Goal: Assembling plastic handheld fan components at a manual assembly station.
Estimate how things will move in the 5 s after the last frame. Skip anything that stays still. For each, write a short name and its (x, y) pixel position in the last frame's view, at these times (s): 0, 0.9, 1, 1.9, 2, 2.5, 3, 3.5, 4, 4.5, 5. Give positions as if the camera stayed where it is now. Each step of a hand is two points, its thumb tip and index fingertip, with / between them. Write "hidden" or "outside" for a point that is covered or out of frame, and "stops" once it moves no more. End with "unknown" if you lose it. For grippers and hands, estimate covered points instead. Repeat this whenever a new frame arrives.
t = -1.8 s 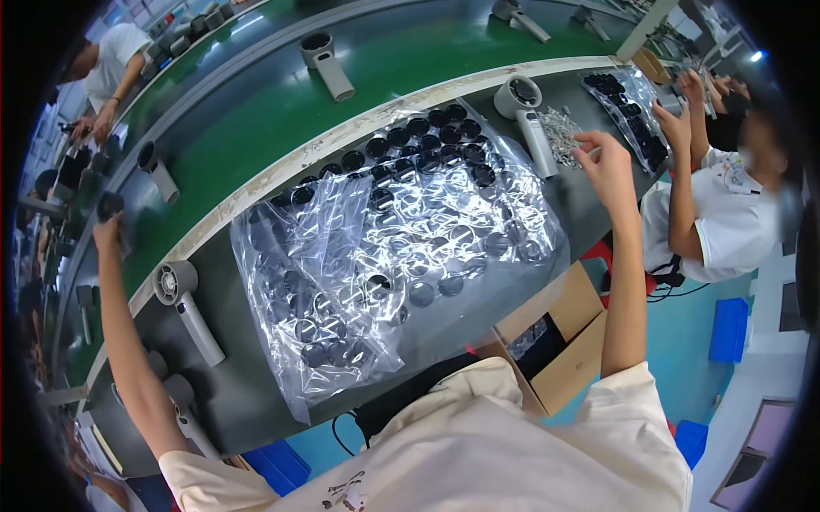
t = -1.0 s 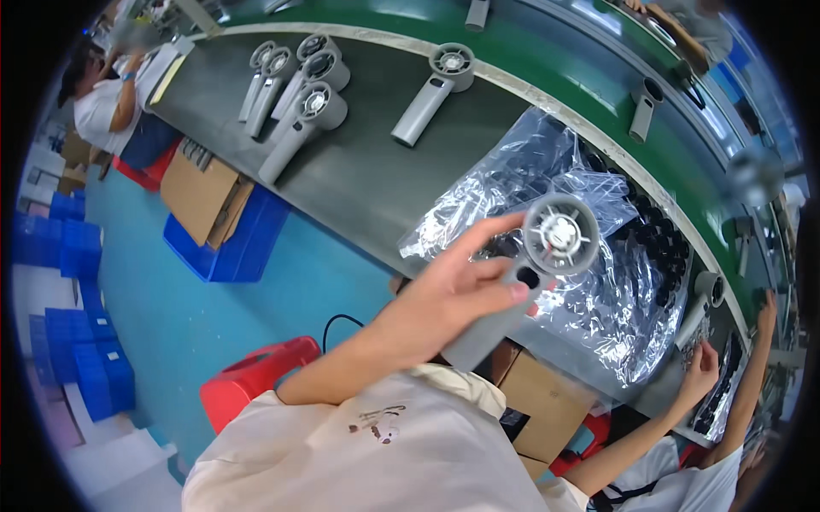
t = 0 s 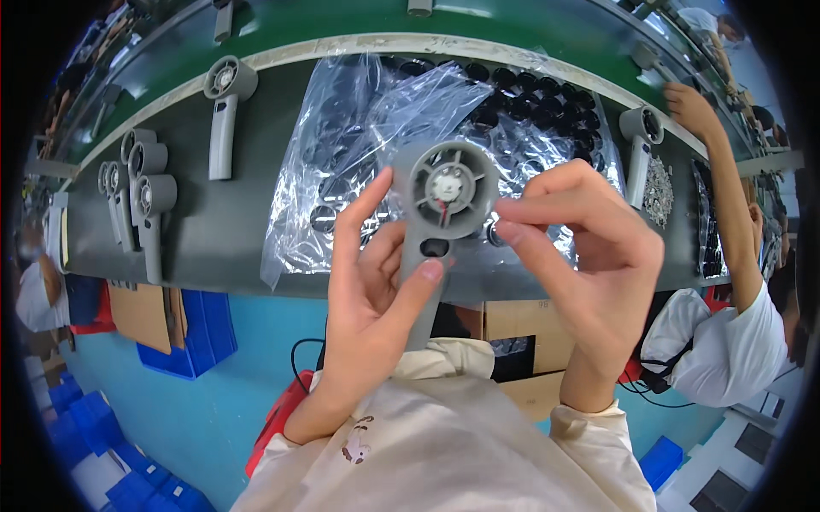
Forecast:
gray handheld fan: (437, 241) (443, 229) (440, 225) (423, 211) (417, 212) (392, 205) (419, 210) (469, 251) (484, 255) (480, 258) (466, 252)
round black fan cap: hidden hidden hidden (489, 125) (493, 125) (484, 120) (521, 132) (591, 217) (583, 224) (574, 213) (536, 207)
small gray plastic clip: (495, 215) (468, 211) (464, 205) hidden hidden hidden hidden hidden hidden hidden hidden
left hand: (438, 264)/(388, 176) (456, 268)/(406, 176) (450, 265)/(401, 175) (401, 212)/(378, 155) (393, 215)/(369, 158) (371, 207)/(343, 157) (398, 221)/(351, 148) (472, 281)/(408, 140) (508, 355)/(390, 135) (518, 330)/(379, 135) (499, 309)/(382, 139)
right hand: (513, 238)/(511, 208) (495, 214)/(498, 200) (493, 215)/(496, 200) (491, 131)/(493, 108) (484, 131)/(494, 108) (473, 127)/(486, 108) (513, 141)/(538, 138) (625, 238)/(598, 151) (567, 291)/(609, 168) (554, 274)/(598, 166) (534, 256)/(552, 172)

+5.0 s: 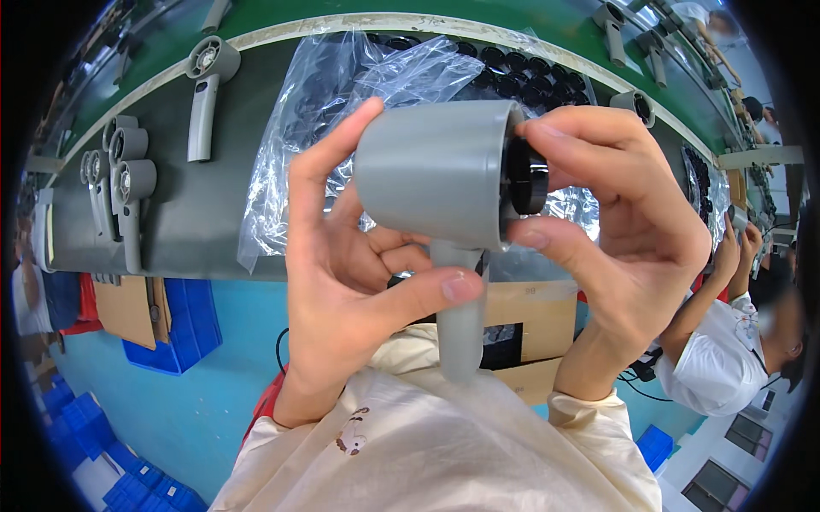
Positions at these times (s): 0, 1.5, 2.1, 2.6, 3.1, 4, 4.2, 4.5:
gray handheld fan: (451, 224) (527, 152) (500, 164) (478, 201) (419, 370) (466, 161) (439, 149) (400, 121)
round black fan cap: (527, 175) (525, 186) (510, 226) (481, 272) (510, 273) (566, 275) (544, 260) (477, 175)
left hand: (490, 285)/(360, 109) (508, 227)/(446, 73) (485, 254)/(420, 97) (457, 312)/(443, 161) (433, 401)/(451, 352) (547, 274)/(450, 100) (518, 255)/(423, 87) (461, 173)/(380, 93)
right hand: (525, 230)/(544, 136) (549, 224)/(533, 99) (495, 266)/(531, 113) (432, 308)/(483, 141) (411, 400)/(423, 334) (587, 250)/(553, 119) (576, 264)/(549, 112) (471, 177)/(496, 89)

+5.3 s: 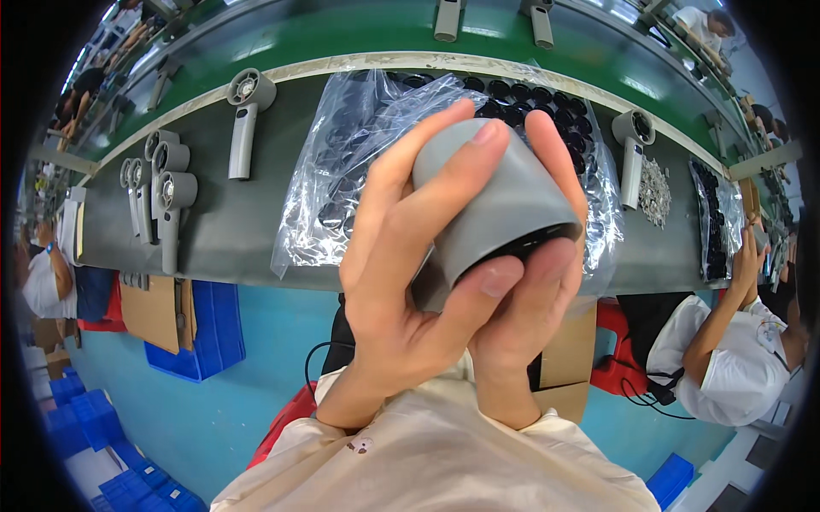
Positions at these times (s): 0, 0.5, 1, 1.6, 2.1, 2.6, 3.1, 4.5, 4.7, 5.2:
gray handheld fan: (493, 211) (456, 191) (433, 228) (457, 261) (471, 73) (534, 10) (471, 13) stops
gray handheld fan: (541, 22) (541, 22) (541, 22) (541, 22) (541, 22) outside outside (427, 188) (440, 195) (431, 201)
round black fan cap: (519, 253) (459, 206) (415, 186) (454, 177) (465, 40) (537, 3) outside hidden hidden hidden
small gray plastic clip: hidden hidden hidden hidden hidden hidden hidden (647, 188) (599, 171) (455, 183)
left hand: (529, 296)/(483, 145) (434, 200)/(415, 126) (302, 162)/(393, 100) (341, 203)/(363, 122) (433, 38)/(432, 12) (473, 7)/(441, 3) outside (454, 263)/(424, 212) (462, 268)/(428, 223) (456, 275)/(410, 235)
right hand: (586, 264)/(525, 126) (450, 220)/(477, 117) (429, 261)/(513, 117) (537, 196)/(434, 182) (474, 148)/(492, 131) (522, 28)/(543, 37) (642, 161)/(646, 153) (648, 194)/(650, 184) (606, 180)/(608, 157) (486, 190)/(471, 157)

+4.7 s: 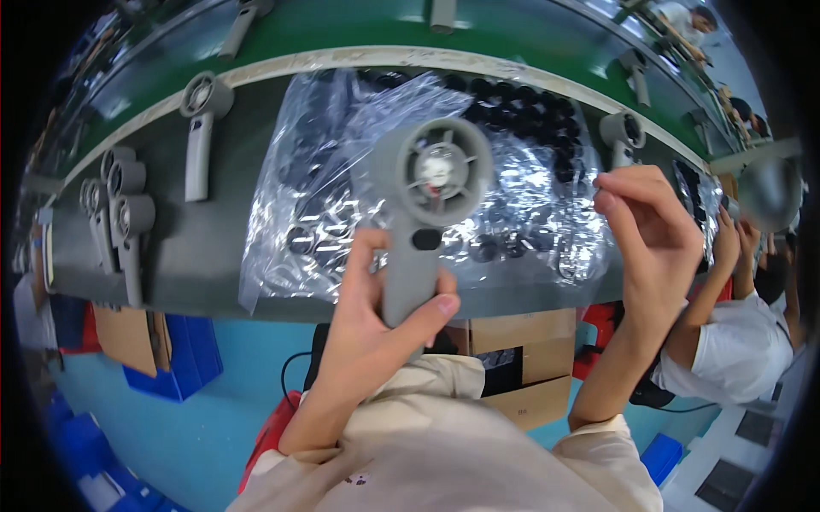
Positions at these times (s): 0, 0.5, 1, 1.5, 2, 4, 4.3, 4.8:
gray handheld fan: (423, 224) (418, 229) (403, 232) (409, 253) (356, 207) (423, 266) (419, 261) (417, 263)
round black fan cap: hidden hidden hidden hidden hidden (501, 217) (493, 213) (477, 215)
small gray plastic clip: (597, 187) (444, 216) (419, 219) (426, 245) hidden hidden hidden hidden
left hand: (449, 301)/(407, 250) (443, 310)/(389, 267) (425, 305)/(374, 268) (423, 318)/(385, 278) (349, 231)/(379, 194) (462, 344)/(335, 217) (459, 340)/(329, 214) (458, 339)/(337, 212)
right hand: (603, 197)/(607, 173) (480, 222)/(467, 188) (465, 225)/(452, 207) (470, 234)/(492, 205) (488, 150)/(495, 135) (494, 272)/(525, 167) (486, 268)/(516, 172) (478, 258)/(491, 179)

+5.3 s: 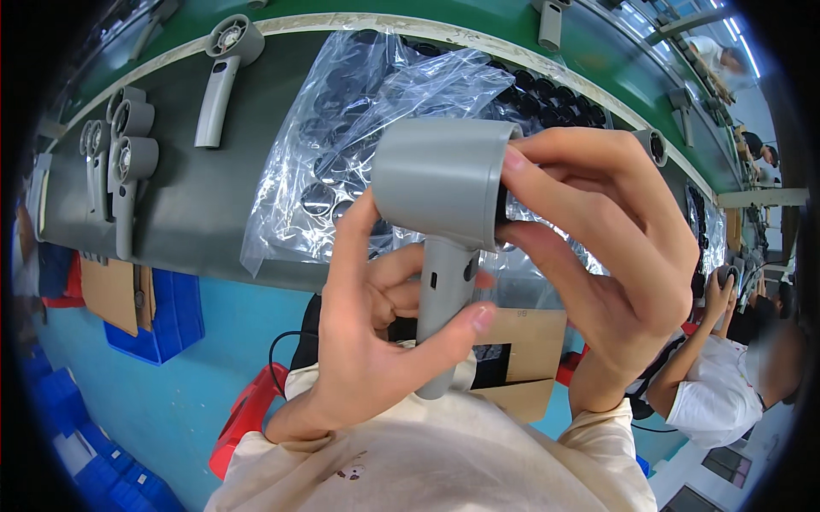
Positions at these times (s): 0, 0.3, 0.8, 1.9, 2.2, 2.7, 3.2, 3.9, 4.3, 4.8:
gray handheld fan: (446, 237) (469, 231) (477, 197) (402, 390) (420, 351) (500, 300) (528, 285) (486, 215) (588, 174) (619, 194)
round black fan cap: (504, 198) (506, 182) (474, 230) hidden hidden (498, 360) (529, 330) (569, 269) (591, 278) (578, 286)
left hand: (478, 313)/(390, 177) (498, 309)/(431, 171) (495, 265)/(417, 93) (418, 427)/(431, 398) (433, 397)/(428, 332) (502, 382)/(494, 239) (492, 385)/(495, 259) (577, 287)/(492, 145) (581, 315)/(536, 137) (572, 293)/(551, 152)
right hand: (526, 231)/(520, 161) (563, 224)/(581, 120) (486, 267)/(523, 127) (397, 423)/(410, 361) (409, 396)/(433, 308) (493, 418)/(546, 225) (491, 352)/(576, 192) (583, 285)/(599, 194) (603, 280)/(610, 170) (600, 290)/(587, 173)

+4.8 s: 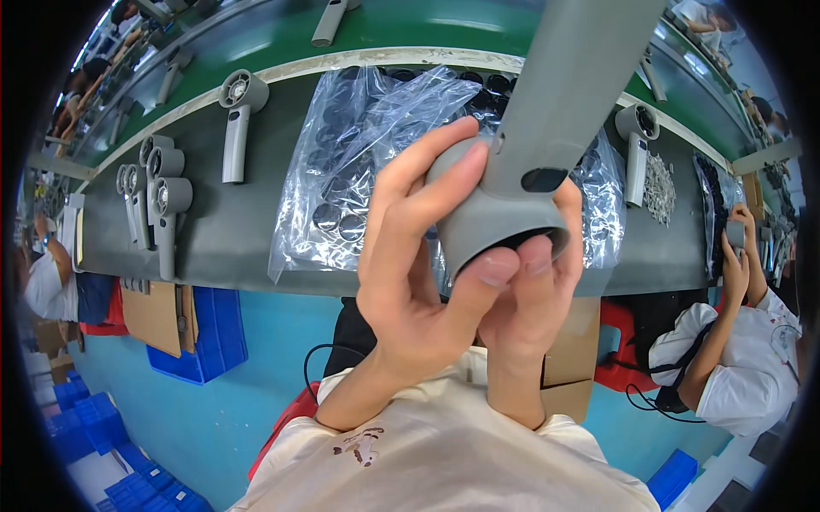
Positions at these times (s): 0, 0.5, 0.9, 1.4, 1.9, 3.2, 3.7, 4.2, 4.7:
gray handheld fan: (538, 160) (554, 160) (450, 217) (418, 373) (411, 384) (406, 223) (407, 213) (249, 213) (77, 354)
round black fan cap: (515, 251) (531, 227) (431, 259) hidden hidden (395, 243) (407, 247) (253, 253) (98, 375)
left hand: (502, 255)/(458, 141) (519, 254)/(427, 112) (444, 256)/(381, 119) (426, 414)/(449, 373) (419, 410)/(433, 385) (314, 290)/(334, 113) (379, 279)/(359, 137) (247, 279)/(186, 155) (100, 400)/(50, 358)
right hand: (531, 249)/(526, 152) (567, 233)/(534, 148) (479, 277)/(560, 134) (412, 408)/(419, 326) (407, 410)/(412, 353) (423, 285)/(449, 232) (429, 275)/(459, 196) (285, 267)/(320, 54) (112, 376)/(60, 287)

